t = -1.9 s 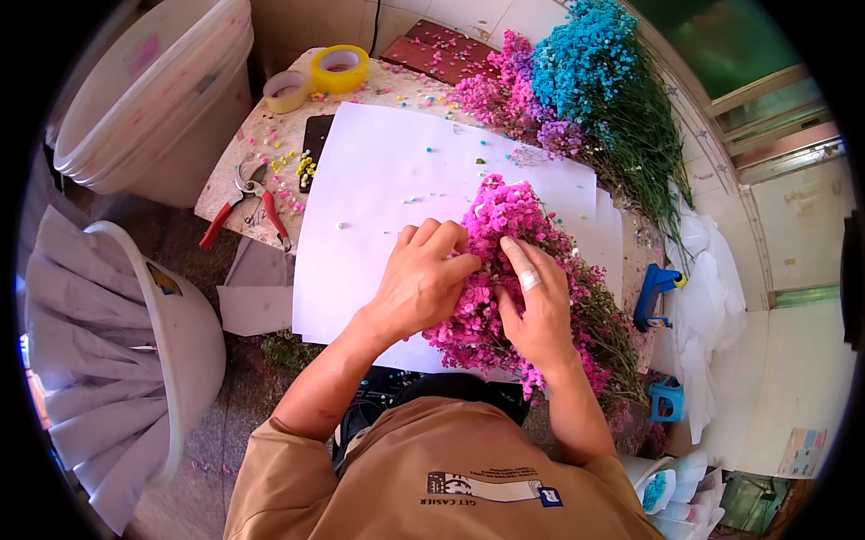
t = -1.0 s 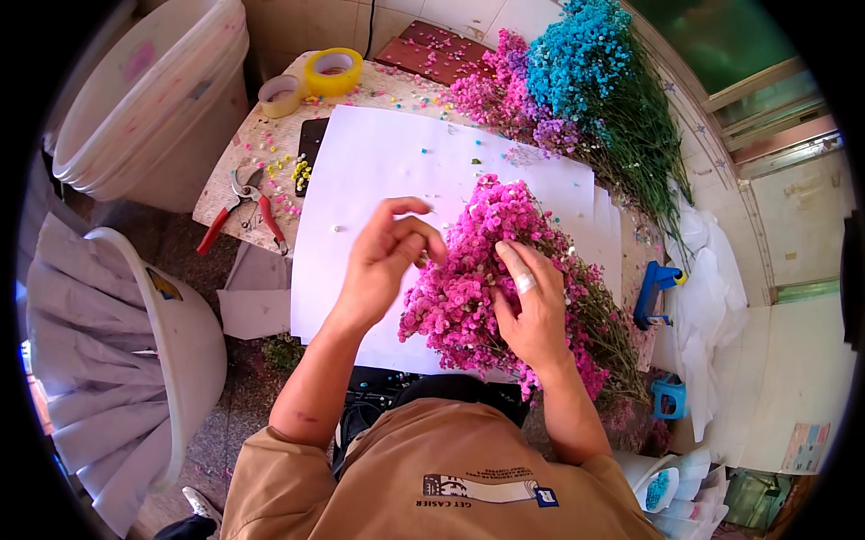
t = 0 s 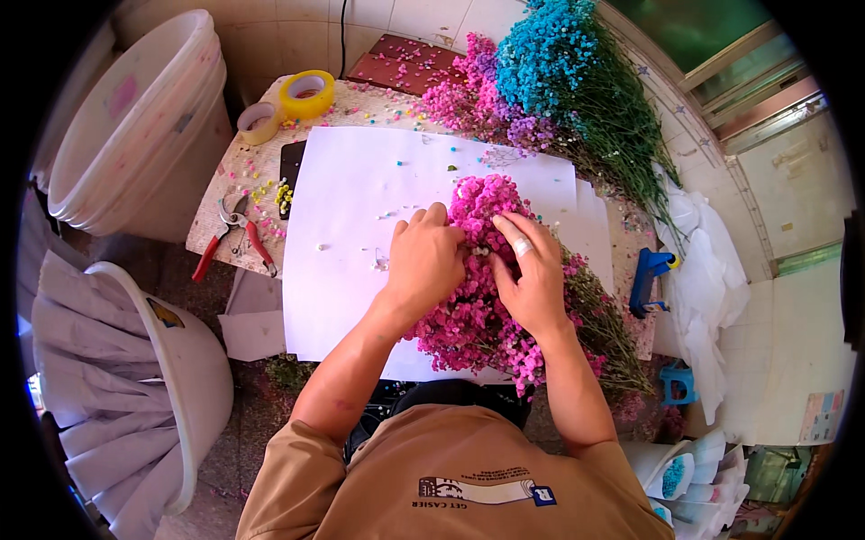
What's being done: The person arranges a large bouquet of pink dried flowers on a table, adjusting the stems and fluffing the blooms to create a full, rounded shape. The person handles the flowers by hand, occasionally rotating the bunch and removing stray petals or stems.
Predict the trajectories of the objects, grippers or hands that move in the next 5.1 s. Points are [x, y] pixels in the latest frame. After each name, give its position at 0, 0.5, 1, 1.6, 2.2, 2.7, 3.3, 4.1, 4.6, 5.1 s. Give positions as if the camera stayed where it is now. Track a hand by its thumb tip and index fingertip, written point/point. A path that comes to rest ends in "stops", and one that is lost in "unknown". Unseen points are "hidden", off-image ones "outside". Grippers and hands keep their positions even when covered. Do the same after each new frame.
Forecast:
pink dried flower bouquet: [514, 290] [511, 295] [514, 298] [536, 247] [504, 268] [501, 263] [503, 256] [503, 249] [498, 254] [496, 253]
small white flower sprig: hidden hidden hidden hidden hidden hidden [524, 366] [499, 402] [493, 367] [477, 372]
left hand: [456, 249]/[455, 246] [460, 276]/[455, 264] [387, 321]/[382, 329] [487, 355]/[470, 300] [506, 325]/[499, 330] [453, 381]/[456, 388] [522, 363]/[510, 363] [518, 382]/[514, 390] [513, 367]/[509, 376] [496, 384]/[491, 386]
right hand: [496, 255]/[499, 218] [509, 289]/[507, 265] [583, 309]/[608, 260] [620, 311]/[649, 254] [559, 340]/[585, 290] [562, 319]/[590, 280] [565, 303]/[592, 269] [567, 293]/[587, 264] [561, 298]/[585, 269] [555, 297]/[581, 269]

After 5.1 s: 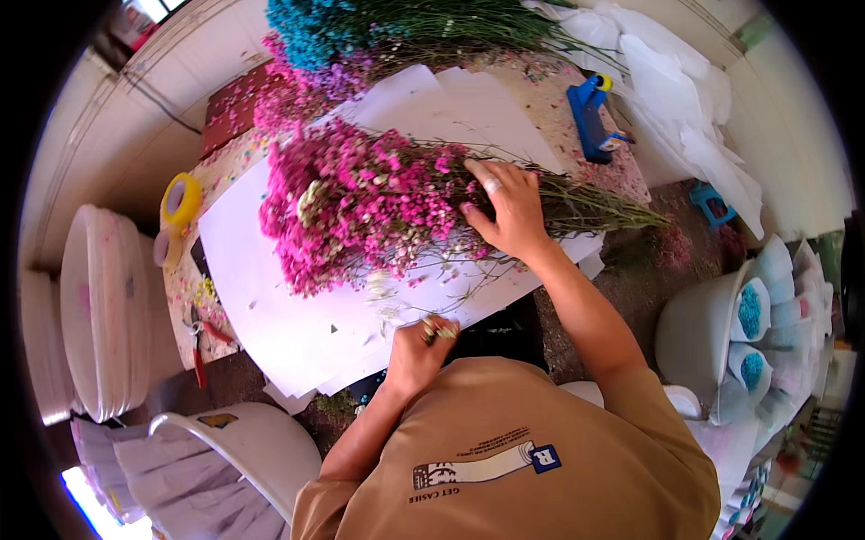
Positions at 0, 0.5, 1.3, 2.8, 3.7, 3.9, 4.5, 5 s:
small white flower sprig: [432, 328] [430, 335] [426, 346] hidden hidden hidden hidden hidden
white flower cluster: [311, 201] [311, 201] [311, 201] [311, 201] [310, 351] [342, 321] hidden hidden
left hand: [458, 330]/[458, 333] [490, 271]/[487, 275] [428, 348]/[429, 341] [307, 332]/[313, 335] [322, 357]/[316, 344] [357, 321]/[357, 298] [357, 276]/[350, 257] [332, 236]/[327, 235]
right hand: [467, 206]/[472, 161] [467, 208]/[473, 162] [483, 209]/[480, 163] [365, 281]/[336, 261] [411, 249]/[381, 199] [400, 254]/[370, 219] [350, 181]/[343, 163] [354, 204]/[341, 178]

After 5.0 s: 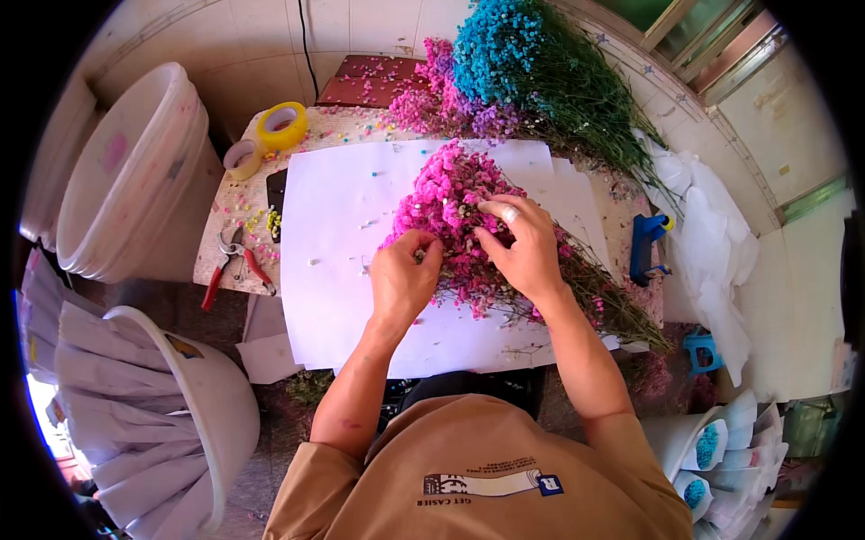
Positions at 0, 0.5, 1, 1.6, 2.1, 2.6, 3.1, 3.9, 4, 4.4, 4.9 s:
pink dried flower bouquet: [484, 240] [486, 240] [492, 253] [550, 290] [588, 345] [615, 326] [574, 311] [584, 322] [581, 322] [577, 315] [597, 325]
left hand: [447, 246]/[438, 242] [431, 258]/[425, 253] [384, 352]/[383, 338] [516, 384]/[519, 343] [551, 415]/[568, 388] [542, 353]/[555, 323] [502, 331]/[511, 302] [534, 394]/[546, 379] [554, 390]/[565, 367] [583, 388]/[582, 385] [568, 371]/[570, 370]
right hand: [481, 231]/[486, 206] [516, 269]/[529, 217] [572, 234]/[571, 205] [596, 362]/[635, 285] [592, 396]/[621, 375] [638, 386]/[664, 367] [628, 339]/[653, 326] [622, 354]/[643, 339] [622, 351]/[643, 335] [620, 356]/[638, 342] [626, 379]/[652, 359]

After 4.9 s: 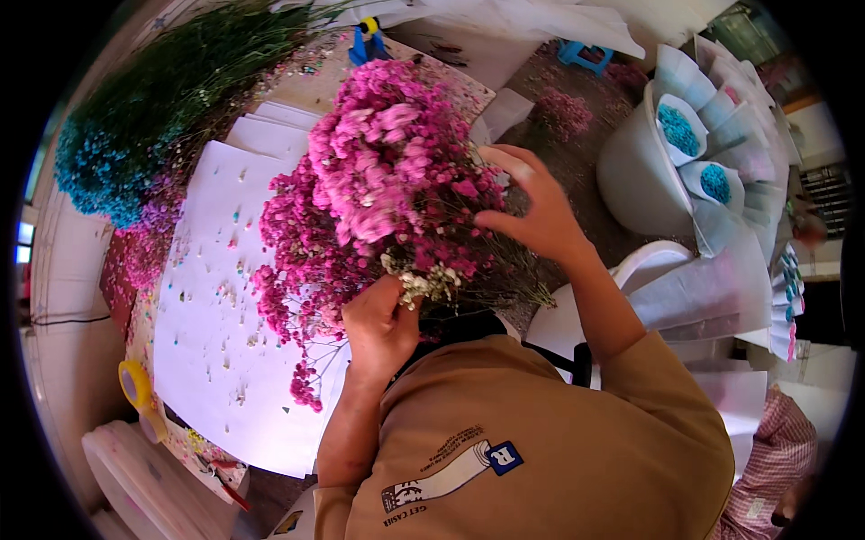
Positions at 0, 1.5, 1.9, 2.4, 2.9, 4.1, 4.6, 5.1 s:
pink dried flower bouquet: [385, 216] [388, 218] [384, 222] [397, 214] [436, 231] stops
left hand: [410, 291]/[408, 291] [491, 300]/[491, 297] [498, 306]/[496, 303] [215, 432]/[229, 432] [348, 432]/[355, 429] [420, 320]/[426, 316] [319, 355]/[314, 332] [423, 322]/[421, 315]
right hand: [483, 215]/[485, 163] [517, 288]/[517, 286] [517, 281]/[515, 282] [488, 257]/[482, 205] [494, 256]/[485, 216] [487, 251]/[483, 208] stops

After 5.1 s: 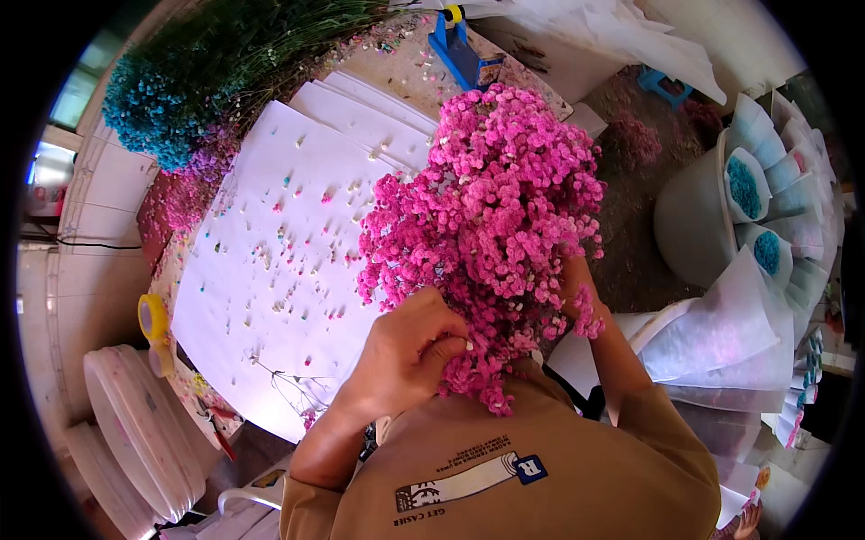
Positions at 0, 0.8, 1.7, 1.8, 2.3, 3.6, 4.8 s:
left hand: [454, 335]/[454, 329] [404, 143]/[418, 154] [441, 115]/[449, 134] [455, 131]/[455, 140] [448, 118]/[445, 118] [470, 127]/[476, 120] [473, 222]/[489, 202]
right hand: [532, 276]/[535, 228] [534, 278]/[533, 240] [533, 283]/[535, 247] [534, 283]/[536, 246] [532, 280]/[537, 239] [535, 280]/[535, 245] [557, 193]/[568, 156]

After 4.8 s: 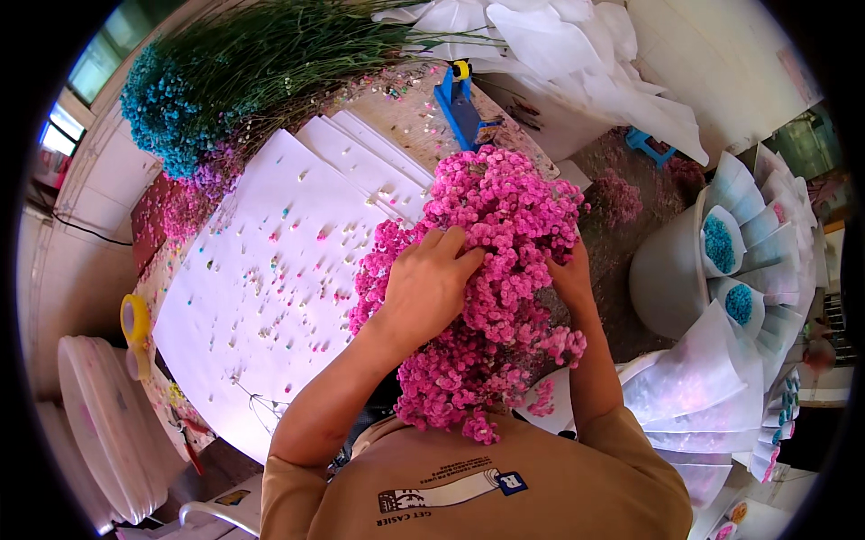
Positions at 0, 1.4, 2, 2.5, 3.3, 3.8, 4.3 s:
pink dried flower bouquet: [480, 283] [477, 278] [465, 294] [483, 292] [476, 290] [486, 302] [497, 291]
left hand: [458, 276]/[474, 259] [489, 379]/[501, 370] [400, 404]/[419, 389] [503, 283]/[519, 275] [509, 299]/[523, 286] [495, 288]/[522, 273] [548, 330]/[557, 319]
right hand: [537, 251]/[551, 217] [519, 270]/[542, 210] [545, 307]/[553, 282] [502, 340]/[542, 264] [525, 317]/[529, 301] [509, 351]/[504, 336] [517, 347]/[512, 326]

